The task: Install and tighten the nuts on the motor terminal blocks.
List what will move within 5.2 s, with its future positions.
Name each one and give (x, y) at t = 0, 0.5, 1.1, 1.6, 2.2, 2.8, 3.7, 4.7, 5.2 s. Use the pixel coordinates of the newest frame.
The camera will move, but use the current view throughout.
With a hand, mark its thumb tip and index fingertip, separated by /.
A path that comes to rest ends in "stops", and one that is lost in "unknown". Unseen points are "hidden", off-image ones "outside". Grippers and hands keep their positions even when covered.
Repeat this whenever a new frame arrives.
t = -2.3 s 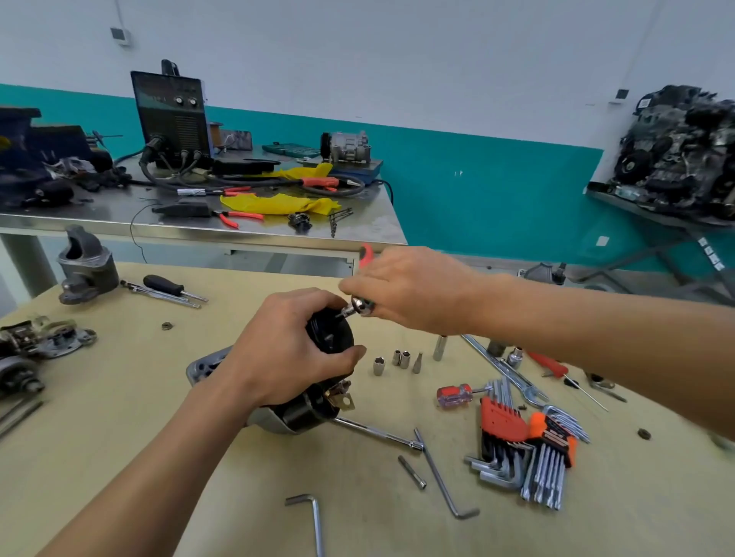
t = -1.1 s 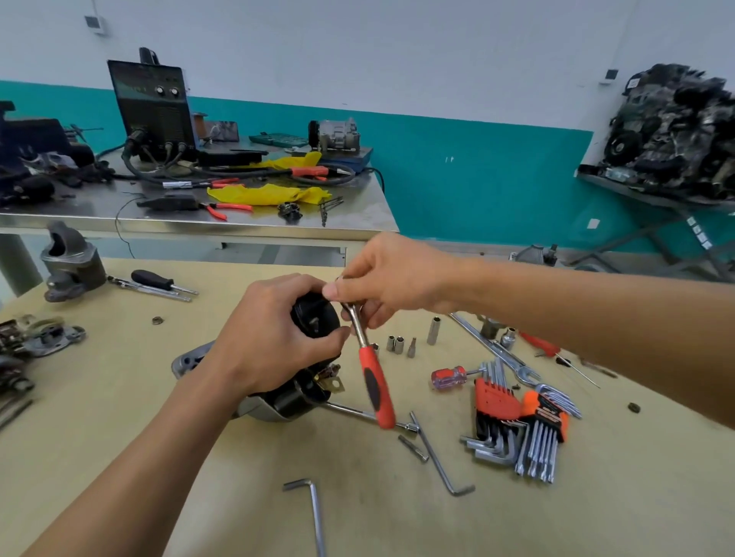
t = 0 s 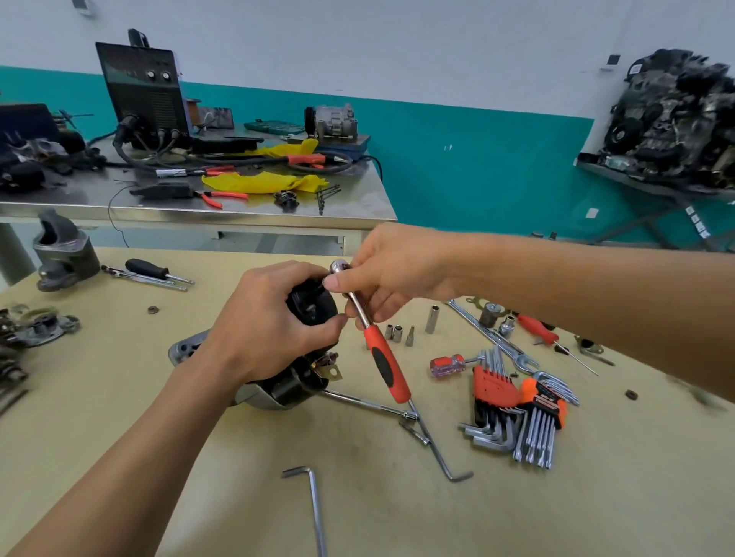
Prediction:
black and silver starter motor: (273, 362) (275, 365) (280, 363) (278, 364) (283, 363) (280, 335) (318, 336) (334, 383) (349, 386)
red-handled ratchet wrench: (376, 340) (355, 277) (381, 297) (382, 344) (372, 288) (449, 388) hidden (475, 417) (475, 417)
steel bolt: (416, 434) (416, 434) (416, 434) (416, 434) (416, 434) (416, 434) (416, 434) (416, 434) (420, 401)
left hand: (349, 317)/(341, 281) (347, 315)/(334, 280) (352, 324)/(332, 255) (354, 328)/(322, 261) (365, 338)/(335, 270) (267, 215)/(235, 189) (294, 348)/(292, 316) (305, 284)/(335, 277) (335, 279)/(357, 303)
right hand: (327, 282)/(345, 301) (339, 282)/(355, 275) (333, 288)/(364, 290) (324, 280)/(353, 302) (345, 302)/(359, 306) (409, 377)/(429, 377) (351, 297)/(345, 258) (336, 316)/(319, 269) (434, 422)/(446, 440)

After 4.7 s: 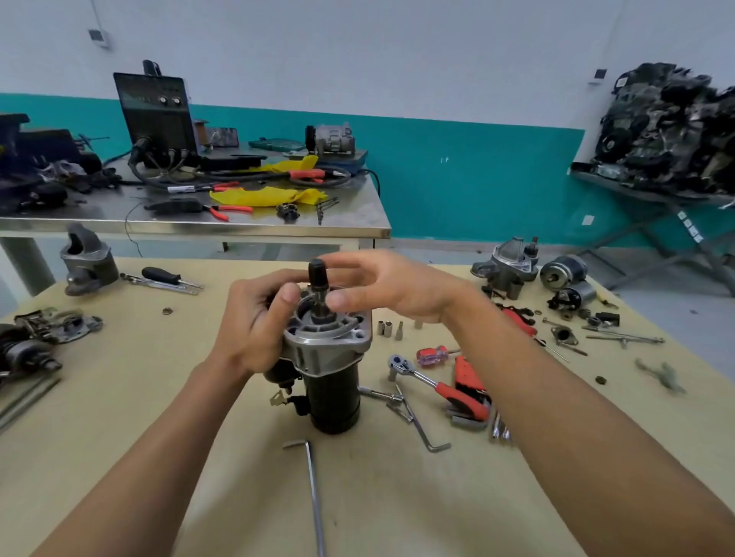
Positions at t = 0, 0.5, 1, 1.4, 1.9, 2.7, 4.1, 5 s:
black and silver starter motor: (324, 358) (336, 360) (346, 362) (337, 361) (336, 356) (338, 357) (334, 362) (324, 353)
steel bolt: (399, 411) (398, 377) (397, 328) (364, 309) hidden hidden hidden hidden
left hand: (298, 274)/(325, 272) (324, 271)/(343, 292) (338, 277)/(354, 295) (332, 273)/(344, 291) (329, 270)/(343, 283) (328, 273)/(339, 289) (313, 274)/(330, 283) (294, 271)/(319, 286)
right hand: (325, 301)/(312, 266) (417, 402)/(427, 417) (403, 315)/(406, 320) (361, 304)/(372, 305) (364, 309)/(358, 306) (371, 346)/(367, 327) (357, 370)/(360, 332) (355, 338)/(370, 269)

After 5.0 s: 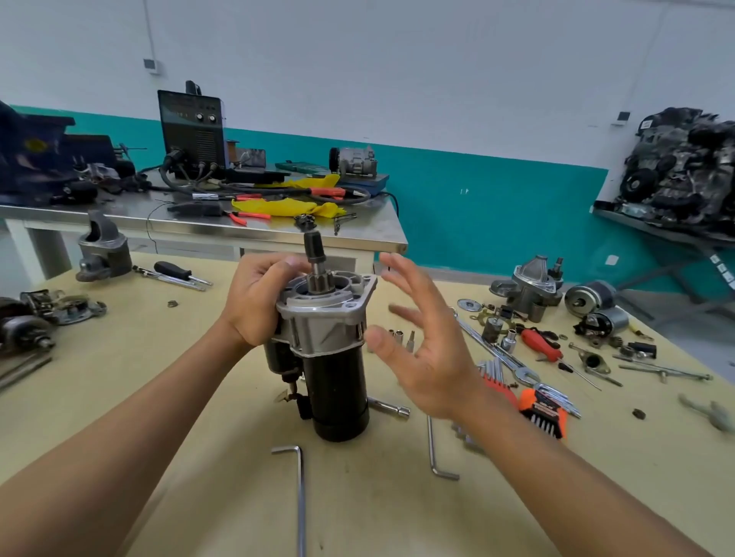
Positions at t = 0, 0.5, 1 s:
black and silver starter motor: (327, 348) (310, 335) (355, 408)
left hand: (303, 255)/(328, 275) (271, 262)/(288, 292) (296, 342)/(310, 316)
right hand: (362, 328)/(383, 255) (283, 362)/(319, 281) (341, 425)/(337, 345)

